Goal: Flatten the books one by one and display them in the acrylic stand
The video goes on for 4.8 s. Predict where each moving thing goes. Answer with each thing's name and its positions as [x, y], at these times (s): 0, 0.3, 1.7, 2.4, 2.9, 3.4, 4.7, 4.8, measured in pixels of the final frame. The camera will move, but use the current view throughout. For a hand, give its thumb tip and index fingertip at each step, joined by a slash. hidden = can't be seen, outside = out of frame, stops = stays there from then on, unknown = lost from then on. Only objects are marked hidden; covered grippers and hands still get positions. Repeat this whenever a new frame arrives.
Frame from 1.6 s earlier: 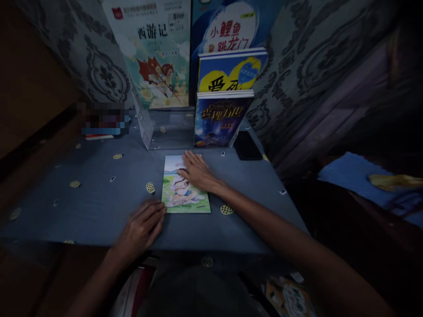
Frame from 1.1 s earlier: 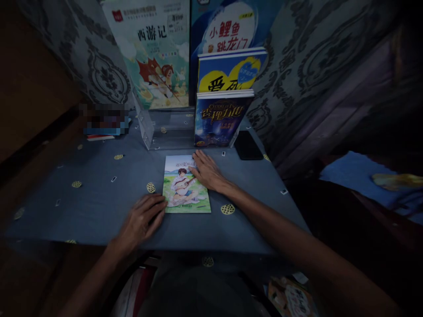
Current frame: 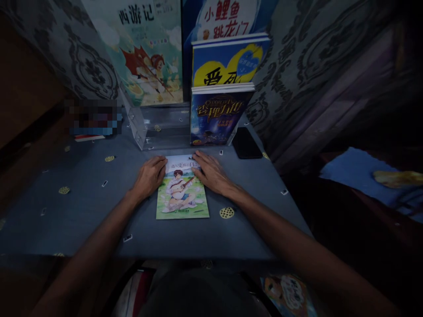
book with guitar-playing boy on cover: [182, 186] [182, 186] [155, 185] [155, 186] [155, 186] [154, 186] [150, 181] [149, 182]
left hand: [165, 167]/[169, 162] [165, 166]/[169, 162] [183, 194]/[180, 179] [178, 190]/[175, 187] [173, 191]/[174, 189] [173, 192]/[175, 187] [154, 217]/[151, 197] [153, 215]/[152, 196]
right hand: [192, 168]/[191, 156] [194, 167]/[191, 156] [189, 171]/[182, 167] [190, 170]/[182, 167] [191, 168]/[183, 165] [186, 176]/[180, 175] [173, 168]/[168, 165] [173, 168]/[167, 165]

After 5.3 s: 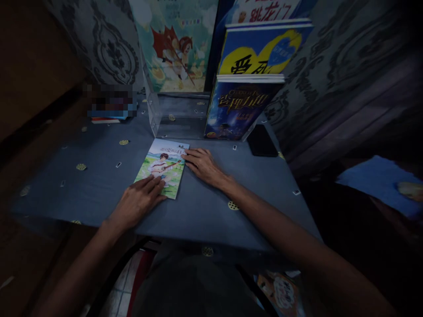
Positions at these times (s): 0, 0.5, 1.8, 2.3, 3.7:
book with guitar-playing boy on cover: [163, 166] [163, 166] [163, 169] [164, 164] [174, 155]
left hand: [164, 195]/[167, 183] [163, 193]/[167, 183] [151, 155]/[147, 146] [152, 149]/[156, 153] [163, 160]/[162, 146]
right hand: [184, 163]/[178, 158] [183, 166]/[178, 160] [171, 195]/[171, 175] [176, 183]/[190, 148] [197, 164]/[190, 150]

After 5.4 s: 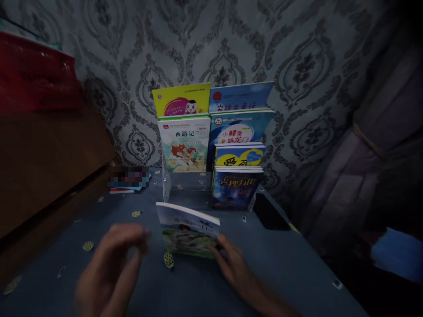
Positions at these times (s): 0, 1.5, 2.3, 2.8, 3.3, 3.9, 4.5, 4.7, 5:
book with guitar-playing boy on cover: [189, 232] [182, 190] [180, 159] [183, 165] stops
left hand: [141, 240]/[134, 214] [170, 198]/[169, 191] [166, 170]/[166, 163] [169, 172]/[168, 169] [166, 169]/[166, 165] [163, 157]/[165, 162] [164, 160]/[165, 164] stops
right hand: [211, 247]/[204, 231] [200, 196]/[195, 188] [199, 171]/[194, 163] [200, 173]/[196, 167] [195, 177]/[198, 161] [193, 176]/[200, 161] [190, 179]/[201, 162] stops

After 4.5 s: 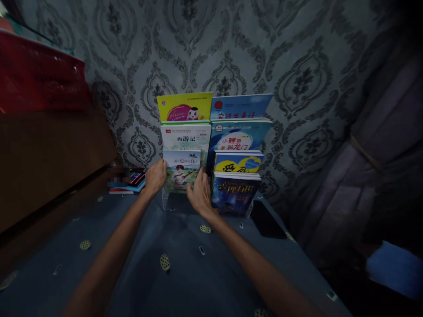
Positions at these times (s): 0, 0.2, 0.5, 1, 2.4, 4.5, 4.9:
red and black folk culture book: [128, 179] [128, 179] [128, 179] [128, 179] [128, 179] [125, 192] [128, 192]
left hand: [165, 163]/[165, 166] [165, 163]/[165, 165] [165, 163]/[165, 164] [165, 163]/[165, 164] [162, 172]/[163, 171] [121, 207]/[127, 198] [129, 203]/[132, 192]
right hand: [189, 183]/[200, 167] [189, 183]/[200, 167] [190, 182]/[200, 167] [190, 183]/[199, 167] [191, 191]/[200, 172] [192, 307]/outside [191, 305]/outside

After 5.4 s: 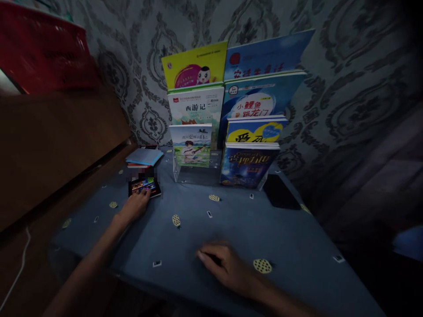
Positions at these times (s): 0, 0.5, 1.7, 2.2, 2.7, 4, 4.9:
red and black folk culture book: [144, 185] [165, 214] [190, 233] [189, 234] [190, 233] [191, 259] [203, 222]
left hand: [141, 199]/[150, 190] [154, 243]/[173, 230] [174, 284]/[200, 263] [177, 215]/[182, 205] [194, 238]/[210, 232] [176, 304]/[178, 261] [182, 222]/[184, 206]
right hand: [196, 251]/[212, 268] [201, 245]/[203, 258] [192, 215]/[188, 201] [202, 208]/[195, 202] [204, 208]/[196, 202] outside/[200, 273] [230, 237]/[222, 235]

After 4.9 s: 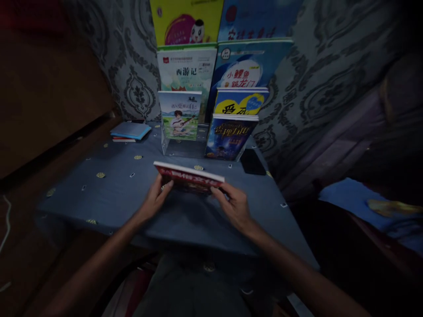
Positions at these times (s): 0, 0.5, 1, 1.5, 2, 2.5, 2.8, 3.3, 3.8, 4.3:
left hand: [171, 181]/[173, 170] [176, 178]/[175, 170] [174, 168]/[180, 162] [173, 168]/[180, 161] [173, 168]/[180, 161] [175, 169]/[180, 162] [173, 174]/[178, 167] stops
right hand: [211, 187]/[205, 188] [205, 169]/[206, 177] [192, 179]/[187, 177] [184, 176]/[181, 167] [207, 169]/[199, 164] [207, 170]/[199, 164] [205, 172]/[198, 166] [182, 189]/[175, 184] [173, 211]/[164, 206] [206, 171]/[198, 165]

